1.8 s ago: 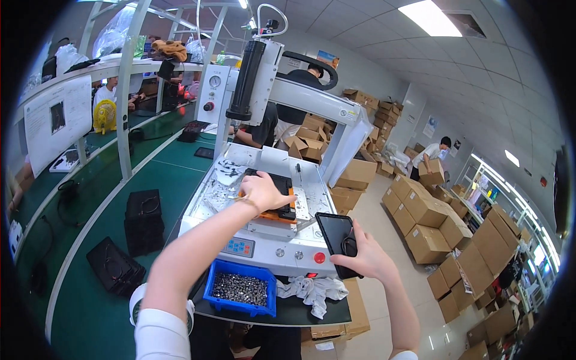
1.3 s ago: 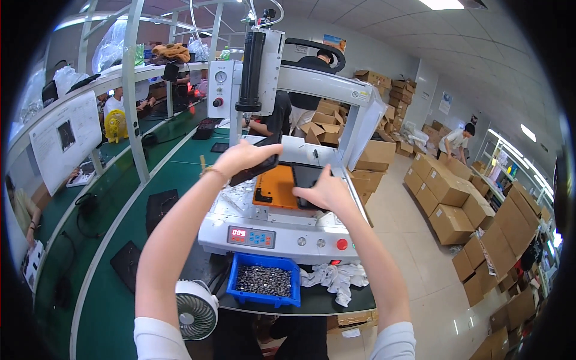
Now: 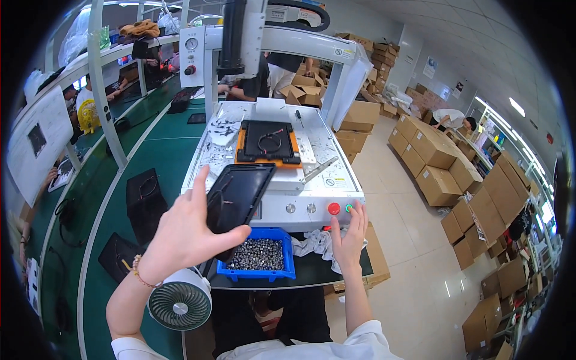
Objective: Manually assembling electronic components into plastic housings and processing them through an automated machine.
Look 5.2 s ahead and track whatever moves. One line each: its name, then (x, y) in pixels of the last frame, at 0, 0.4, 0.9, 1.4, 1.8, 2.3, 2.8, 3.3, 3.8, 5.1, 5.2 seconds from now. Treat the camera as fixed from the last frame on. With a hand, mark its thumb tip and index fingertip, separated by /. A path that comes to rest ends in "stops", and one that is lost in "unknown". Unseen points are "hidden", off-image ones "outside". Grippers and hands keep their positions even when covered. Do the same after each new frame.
black plastic housing with cable: (236, 202) (287, 255) (279, 293) (270, 287) (193, 255) (212, 257) (224, 262) (228, 269) (222, 278) hidden hidden
left hand: (245, 232)/(200, 170) (296, 293)/(258, 224) (240, 271)/(293, 273) (256, 290)/(294, 282) (174, 268)/(203, 224) (197, 273)/(223, 227) (213, 281)/(241, 237) (221, 291)/(245, 244) (209, 299)/(233, 248) (83, 295)/(84, 290) (107, 240)/(106, 237)
right hand: (336, 221)/(350, 209) (318, 245)/(314, 221) (319, 265)/(311, 243) (311, 287)/(302, 281) (305, 315)/(299, 301) (272, 300)/(271, 297) (269, 298)/(269, 300) (270, 298)/(273, 298) (270, 305)/(267, 299) (310, 262)/(306, 274) (310, 264)/(307, 275)

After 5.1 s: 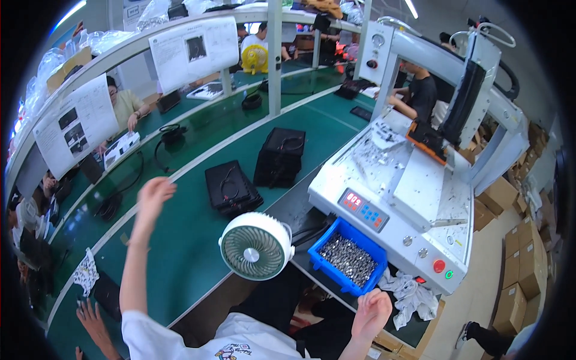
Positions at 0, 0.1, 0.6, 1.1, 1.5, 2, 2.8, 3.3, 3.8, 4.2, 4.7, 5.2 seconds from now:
black plastic housing with cable: (428, 139) (428, 139) (428, 139) (428, 139) (428, 139) (428, 139) (428, 139) (428, 139) (428, 139) (428, 139) (428, 139) (424, 166)
black plastic housing with cable: (284, 142) (284, 142) (272, 139) (243, 137) (291, 178) (319, 225) (326, 233) (328, 237) (331, 240) (333, 247) (407, 257) (462, 294)
small metal fitting: hidden hidden hidden hidden hidden (360, 282) (315, 287) (315, 291) (322, 285) hidden hidden hidden
left hand: (162, 184)/(165, 182) (219, 160)/(219, 157) (254, 138)/(252, 145) (226, 161)/(235, 145) (261, 199)/(277, 170) (301, 247)/(306, 210) (312, 255)/(317, 222) (314, 257)/(319, 227) (319, 258)/(321, 229) (315, 266)/(324, 247) (360, 207)/(359, 193) (429, 173)/(404, 143)
right hand: (383, 297)/(370, 305) (382, 298)/(370, 306) (380, 291)/(373, 299) (342, 268)/(343, 263) (349, 263)/(350, 259) (361, 284)/(366, 275) (316, 296)/(320, 284) (316, 296)/(322, 286) (325, 281)/(360, 251) (304, 287)/(357, 238) (377, 295)/(437, 246) (438, 308)/(485, 287)

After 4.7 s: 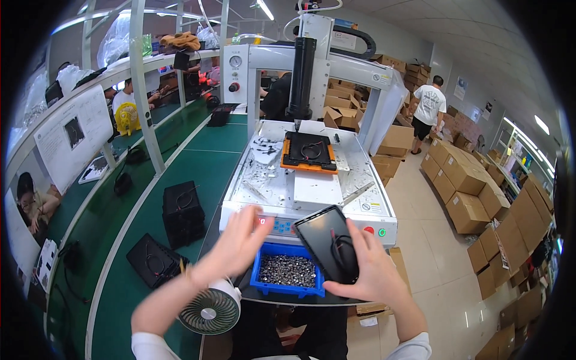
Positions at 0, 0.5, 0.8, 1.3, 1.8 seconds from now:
black plastic housing with cable: (310, 150) (309, 162) (307, 163) (221, 156) (214, 201)
black plastic housing with cable: (330, 245) (402, 239) (387, 222) (302, 163) (302, 168)
left hand: (267, 228)/(261, 216) (316, 164)/(283, 150) (327, 165)/(282, 145) (240, 155)/(196, 150) (227, 216)/(187, 177)
right hand: (325, 286)/(351, 222) (388, 261)/(419, 221) (374, 238)/(405, 203) (276, 172)/(314, 149) (337, 209)/(362, 189)

